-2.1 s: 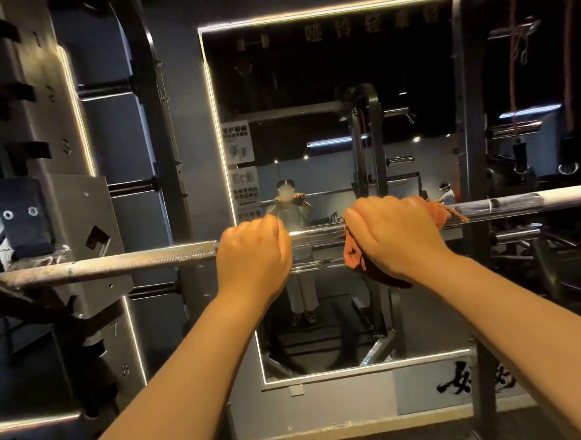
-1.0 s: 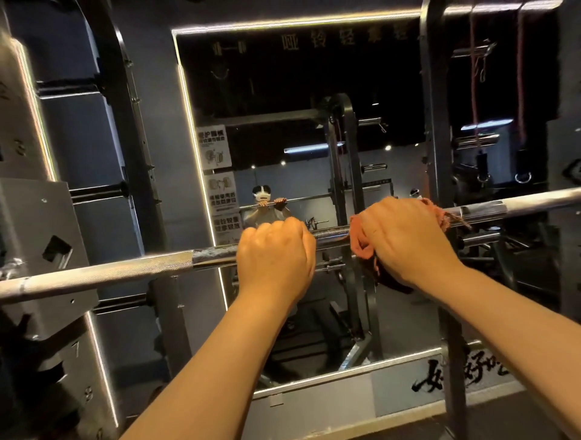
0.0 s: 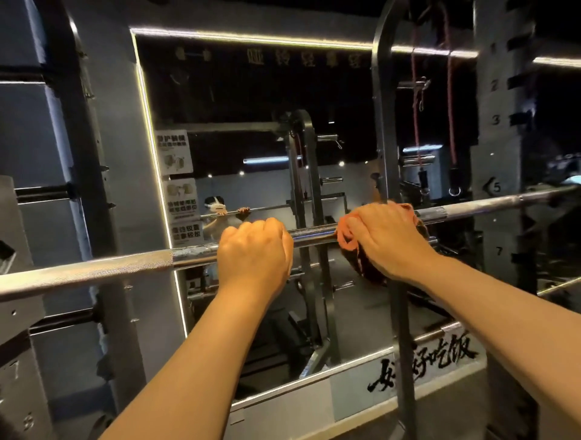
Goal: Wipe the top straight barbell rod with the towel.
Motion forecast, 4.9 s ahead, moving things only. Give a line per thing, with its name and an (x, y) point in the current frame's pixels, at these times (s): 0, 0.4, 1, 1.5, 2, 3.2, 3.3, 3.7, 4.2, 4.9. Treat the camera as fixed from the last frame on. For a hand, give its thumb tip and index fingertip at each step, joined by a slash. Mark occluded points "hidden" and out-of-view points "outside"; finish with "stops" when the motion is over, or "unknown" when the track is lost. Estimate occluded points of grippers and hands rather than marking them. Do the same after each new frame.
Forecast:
orange-red towel: (374, 236) (346, 241) (368, 229) (395, 230) (389, 233) (379, 231) (395, 230) (385, 231) (385, 233) (412, 228)
left hand: (282, 225)/(275, 242) (275, 225)/(270, 246) (324, 210)/(309, 231) (321, 211)/(309, 242) (333, 212)/(320, 235) (332, 213)/(320, 234) (332, 212)/(319, 234) (331, 213)/(320, 235) (333, 215)/(322, 238) (331, 214)/(325, 239)
right hand: (351, 215)/(349, 226) (329, 245)/(323, 224) (345, 236)/(341, 221) (376, 213)/(370, 221) (372, 215)/(364, 221) (357, 231)/(353, 220) (371, 217)/(368, 225) (368, 242)/(363, 218) (373, 237)/(367, 214) (407, 200)/(407, 219)

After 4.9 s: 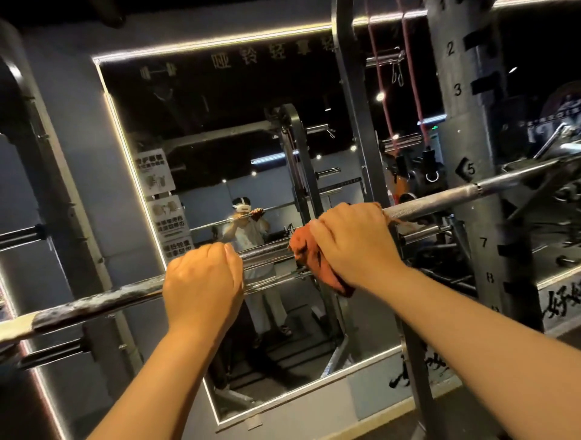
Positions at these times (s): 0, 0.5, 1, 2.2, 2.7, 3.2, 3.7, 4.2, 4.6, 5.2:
orange-red towel: (329, 247) (330, 251) (311, 253) (196, 284) (192, 287) (131, 296) (143, 292) (150, 290) (117, 304) (137, 296)
left hand: (223, 246)/(225, 273) (224, 248)/(226, 272) (236, 259)/(229, 265) (174, 290)/(160, 263) (172, 278)/(172, 262) (151, 275)/(90, 278) (179, 264)/(104, 298) (160, 273)/(108, 304) (140, 275)/(59, 309) (171, 267)/(90, 305)
right hand: (316, 216)/(327, 235) (323, 243)/(316, 218) (297, 256)/(300, 225) (250, 227)/(244, 232) (204, 244)/(230, 253) (160, 270)/(161, 275) (162, 262)/(166, 266) (167, 258)/(170, 260) (165, 253)/(183, 264) (166, 253)/(183, 261)

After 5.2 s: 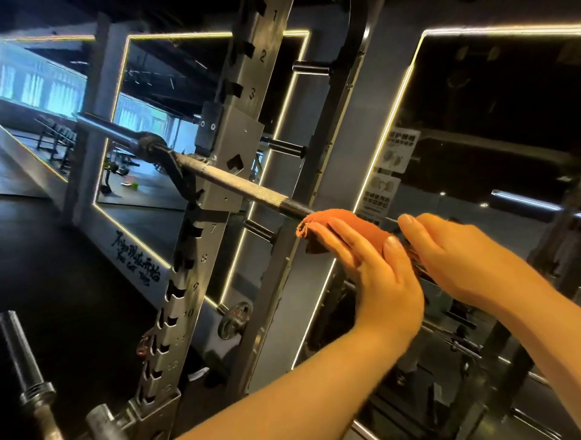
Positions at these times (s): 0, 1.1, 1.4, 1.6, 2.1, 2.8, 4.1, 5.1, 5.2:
orange-red towel: (352, 236) (357, 249) (304, 219) (314, 229) (334, 232) (371, 251) (526, 327) (486, 302) (487, 305)
left hand: (393, 233)/(322, 216) (411, 238)/(406, 241) (326, 195)/(326, 217) (351, 208)/(352, 230) (375, 207)/(369, 240) (417, 237)/(410, 263) (453, 236)/(451, 237) (445, 241)/(437, 239) (446, 240)/(432, 242)
right hand: (400, 218)/(399, 236) (413, 212)/(411, 241) (460, 235)/(458, 254) (479, 242)/(476, 271) (484, 237)/(476, 255) (536, 267)/(518, 265) (543, 359)/(566, 309) (454, 305)/(481, 257) (489, 324)/(496, 270)

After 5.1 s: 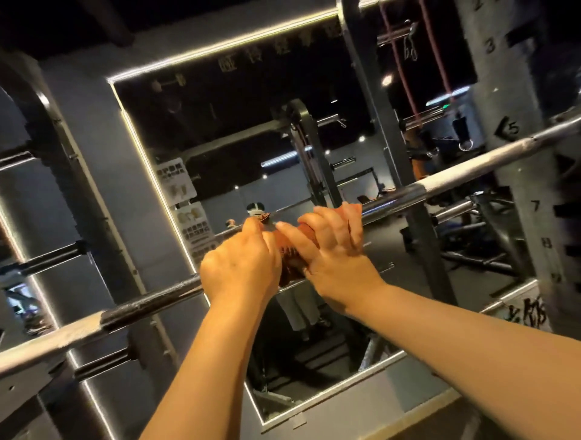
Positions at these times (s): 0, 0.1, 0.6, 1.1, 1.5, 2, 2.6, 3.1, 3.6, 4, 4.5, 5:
orange-red towel: (310, 241) (312, 243) (312, 239) (347, 219) (382, 198) (389, 201) (389, 207) (392, 206) (441, 180) (440, 188) (452, 184) (444, 188)
left hand: (261, 228)/(256, 230) (260, 227)/(255, 234) (257, 226)/(253, 234) (259, 227)/(257, 242) (264, 223)/(265, 233) (298, 220)/(304, 231) (330, 202)/(332, 220) (350, 188)/(344, 202) (386, 179)/(376, 189) (394, 179)/(386, 191) stops
right hand: (300, 259)/(286, 220) (323, 252)/(298, 220) (293, 250)/(280, 218) (318, 225)/(327, 211) (368, 181)/(369, 201) (388, 197)/(378, 197) (373, 183)/(377, 192) (385, 193)/(383, 198) (436, 168)/(435, 183) (419, 165)/(427, 174) (409, 170)/(419, 181) (410, 158)/(434, 184)

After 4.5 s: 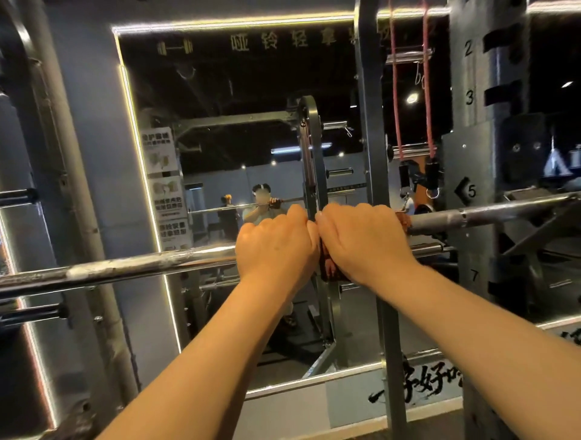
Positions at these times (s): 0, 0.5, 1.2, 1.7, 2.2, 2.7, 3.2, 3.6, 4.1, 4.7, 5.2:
orange-red towel: (359, 239) (354, 241) (357, 242) (361, 237) (359, 239) (365, 241) (352, 240) (343, 240) (292, 251) (259, 260) (230, 273)
left hand: (305, 217)/(298, 228) (302, 219)/(297, 231) (302, 219)/(297, 230) (303, 217)/(295, 229) (301, 218)/(294, 230) (299, 218)/(294, 230) (305, 218)/(293, 229) (236, 225)/(230, 234) (233, 233)/(236, 240) (174, 248)/(188, 250) (202, 262)/(204, 241)
right hand: (318, 213)/(331, 227) (328, 200)/(347, 233) (338, 225)/(339, 228) (334, 234)/(337, 227) (337, 254)/(338, 224) (349, 233)/(342, 224) (335, 236)/(328, 228) (320, 242)/(316, 237) (251, 248)/(250, 238) (249, 249)/(260, 236) (269, 231)/(273, 223)

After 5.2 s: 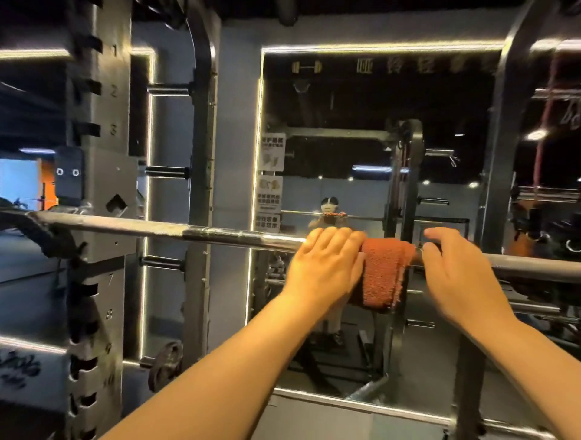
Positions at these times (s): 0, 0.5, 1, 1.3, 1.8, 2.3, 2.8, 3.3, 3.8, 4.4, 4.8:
orange-red towel: (378, 270) (316, 259) (281, 246) (208, 243) (257, 332) outside outside outside outside outside outside
left hand: (360, 255)/(355, 238) (357, 244)/(350, 239) (311, 245)/(305, 234) (224, 226)/(228, 227) (243, 290)/(254, 300) (284, 435)/outside outside outside outside outside outside
right hand: (428, 243)/(421, 237) (415, 244)/(407, 259) (349, 243)/(348, 249) (346, 245)/(346, 248) (348, 257)/(352, 246) outside outside outside outside outside outside

